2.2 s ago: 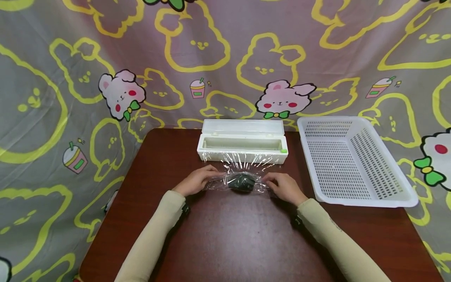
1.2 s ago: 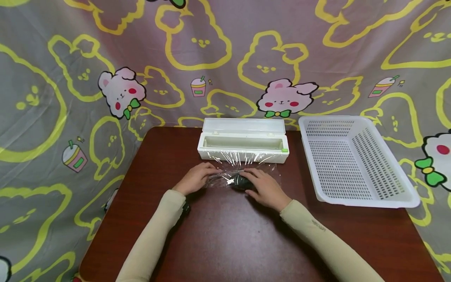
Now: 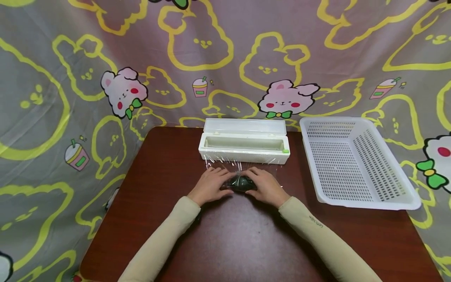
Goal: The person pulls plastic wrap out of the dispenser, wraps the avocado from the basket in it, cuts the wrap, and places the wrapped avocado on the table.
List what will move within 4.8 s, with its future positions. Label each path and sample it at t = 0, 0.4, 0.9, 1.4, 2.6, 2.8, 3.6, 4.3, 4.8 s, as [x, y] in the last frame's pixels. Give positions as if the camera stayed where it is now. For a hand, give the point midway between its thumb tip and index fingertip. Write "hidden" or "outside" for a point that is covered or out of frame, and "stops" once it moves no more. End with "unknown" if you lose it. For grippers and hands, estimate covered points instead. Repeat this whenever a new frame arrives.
dark green avocado: [242, 183] [242, 183] [242, 182] [244, 180] [244, 176] [245, 175] [246, 173] stops
left hand: [235, 184] [237, 183] [239, 183] [240, 180] [241, 175] [241, 175] [243, 173] [243, 170] [241, 169]
right hand: [243, 184] [243, 184] [244, 182] [245, 181] [246, 177] [246, 176] [246, 173] stops

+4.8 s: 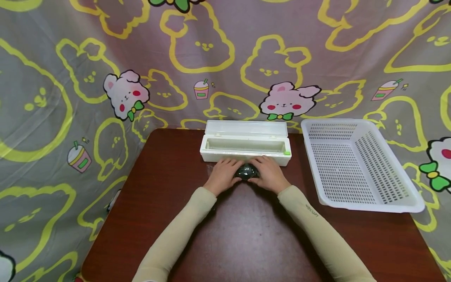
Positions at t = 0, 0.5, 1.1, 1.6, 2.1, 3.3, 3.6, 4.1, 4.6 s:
clear plastic wrap sheet: [246, 167] [247, 167] [247, 167] [246, 168] [252, 171] [252, 172] stops
left hand: [243, 170] [243, 171] [243, 171] [244, 171] [243, 170] [243, 170] [242, 164] [240, 159] [243, 158]
right hand: [248, 171] [247, 172] [246, 171] [247, 168] [279, 148] stops

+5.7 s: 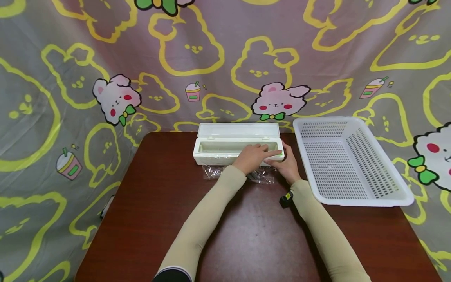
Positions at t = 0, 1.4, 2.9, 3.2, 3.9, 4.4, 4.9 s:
left hand: [271, 155] [268, 156] [268, 157] [270, 157] [268, 157] [263, 157] [254, 156]

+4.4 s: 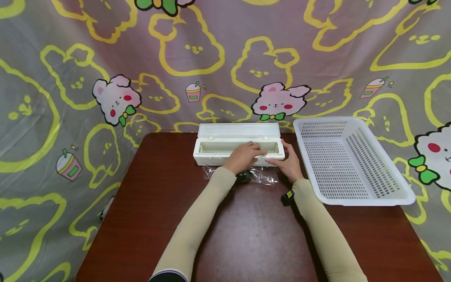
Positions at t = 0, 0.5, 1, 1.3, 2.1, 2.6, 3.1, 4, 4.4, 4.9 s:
left hand: [263, 157] [255, 156] [245, 156] [241, 156] [239, 157] [238, 157] [237, 157] [223, 156] [222, 156] [219, 156]

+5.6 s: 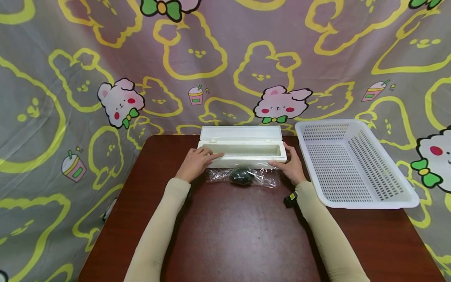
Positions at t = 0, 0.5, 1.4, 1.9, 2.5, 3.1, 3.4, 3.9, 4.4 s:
left hand: [217, 157] [215, 158] [212, 157] [209, 158] [207, 159] [205, 158] stops

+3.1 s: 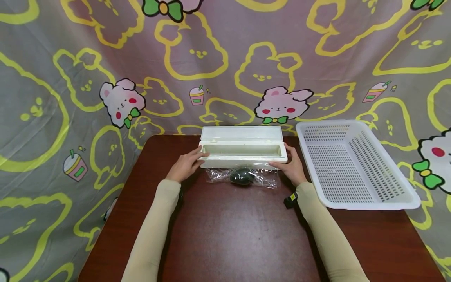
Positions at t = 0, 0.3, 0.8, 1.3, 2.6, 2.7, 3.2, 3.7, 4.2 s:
left hand: [206, 158] [206, 159] [204, 159] [204, 159] [201, 154] [199, 157] [208, 168] [205, 170] [211, 167]
right hand: [277, 153] [277, 153] [277, 153] [278, 153] [278, 152] [278, 153] [281, 161] [277, 166] [272, 164]

